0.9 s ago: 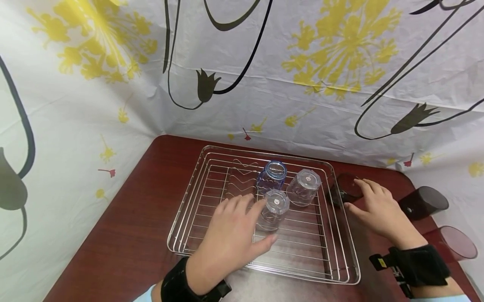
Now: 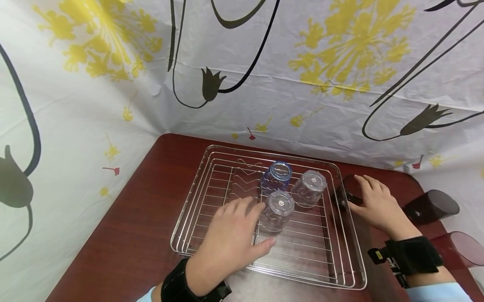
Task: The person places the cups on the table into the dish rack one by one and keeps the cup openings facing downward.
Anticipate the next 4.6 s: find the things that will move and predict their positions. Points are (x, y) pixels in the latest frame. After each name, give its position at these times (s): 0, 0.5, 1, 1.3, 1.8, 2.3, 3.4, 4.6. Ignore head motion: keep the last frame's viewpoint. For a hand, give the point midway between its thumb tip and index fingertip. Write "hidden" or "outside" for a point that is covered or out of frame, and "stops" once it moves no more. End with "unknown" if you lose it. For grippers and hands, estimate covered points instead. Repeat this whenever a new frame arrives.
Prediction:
smoky gray faceted glass: (349, 191) (349, 191) (349, 191) (349, 191) (350, 193) (364, 202) (379, 204) (325, 223)
right hand: (354, 189) (351, 186) (349, 185) (347, 183) (352, 185) (366, 189) (374, 194) (320, 217)

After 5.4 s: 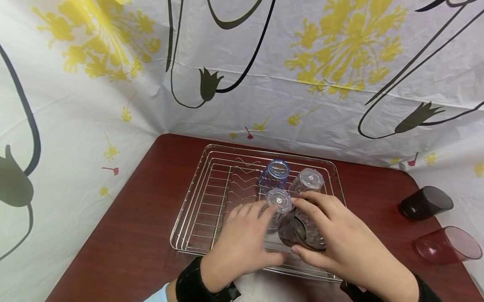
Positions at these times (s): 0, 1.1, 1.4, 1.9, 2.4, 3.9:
left hand: (284, 233) (287, 234) (285, 233) (283, 231) (286, 226) (313, 224)
right hand: (295, 223) (293, 230) (298, 229) (303, 230) (304, 227) (317, 225)

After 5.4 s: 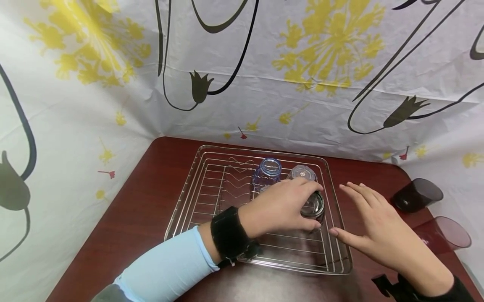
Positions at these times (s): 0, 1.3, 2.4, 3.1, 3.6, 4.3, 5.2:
smoky gray faceted glass: (311, 207) (311, 207) (306, 208) (306, 208) (300, 208) stops
left hand: (324, 208) (324, 209) (318, 208) (318, 208) (318, 203) (291, 193) (259, 200)
right hand: (338, 210) (342, 215) (341, 218) (342, 219) (339, 217) (331, 213) (320, 213)

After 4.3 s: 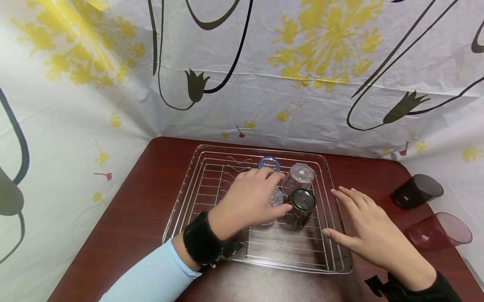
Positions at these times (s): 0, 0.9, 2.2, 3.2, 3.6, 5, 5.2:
left hand: (290, 192) (258, 199) (249, 209) (249, 212) (249, 213) (249, 216) (248, 217)
right hand: (331, 212) (320, 212) (335, 208) (371, 201) (382, 204) (420, 208) (422, 209)

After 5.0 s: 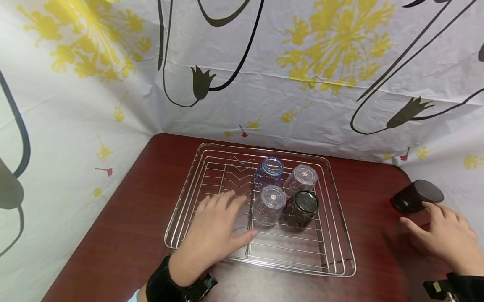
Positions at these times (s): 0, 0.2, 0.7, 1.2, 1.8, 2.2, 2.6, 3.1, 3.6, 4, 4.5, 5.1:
translucent pink tumbler: (428, 237) (428, 237) (428, 236) (427, 235) (417, 232) (403, 226) (388, 223) hidden (327, 216) (317, 218) (298, 216) (278, 220)
left hand: (253, 216) (253, 217) (253, 217) (252, 216) (251, 214) (253, 215) (253, 215) (256, 218) (256, 220) (260, 221) stops
right hand: (421, 213) (423, 213) (428, 218) (433, 226) (424, 221) (406, 209) (394, 205) (380, 200) (358, 197) (338, 201) (312, 203) (292, 208)

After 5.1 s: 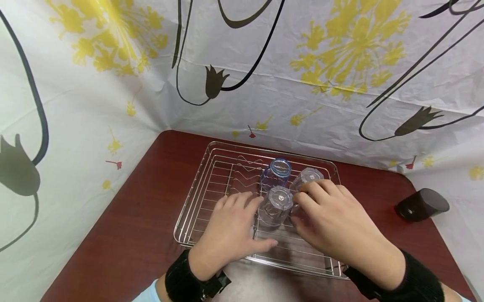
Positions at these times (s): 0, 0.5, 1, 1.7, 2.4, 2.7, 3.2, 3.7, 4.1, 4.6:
translucent pink tumbler: (299, 217) (288, 218) (276, 220) (271, 223) (275, 222) (275, 222) (273, 216) (270, 214) (268, 216) (265, 215)
right hand: (302, 209) (289, 210) (275, 216) (269, 221) (273, 223) (280, 224) (284, 218) (283, 216) (278, 217) (275, 219)

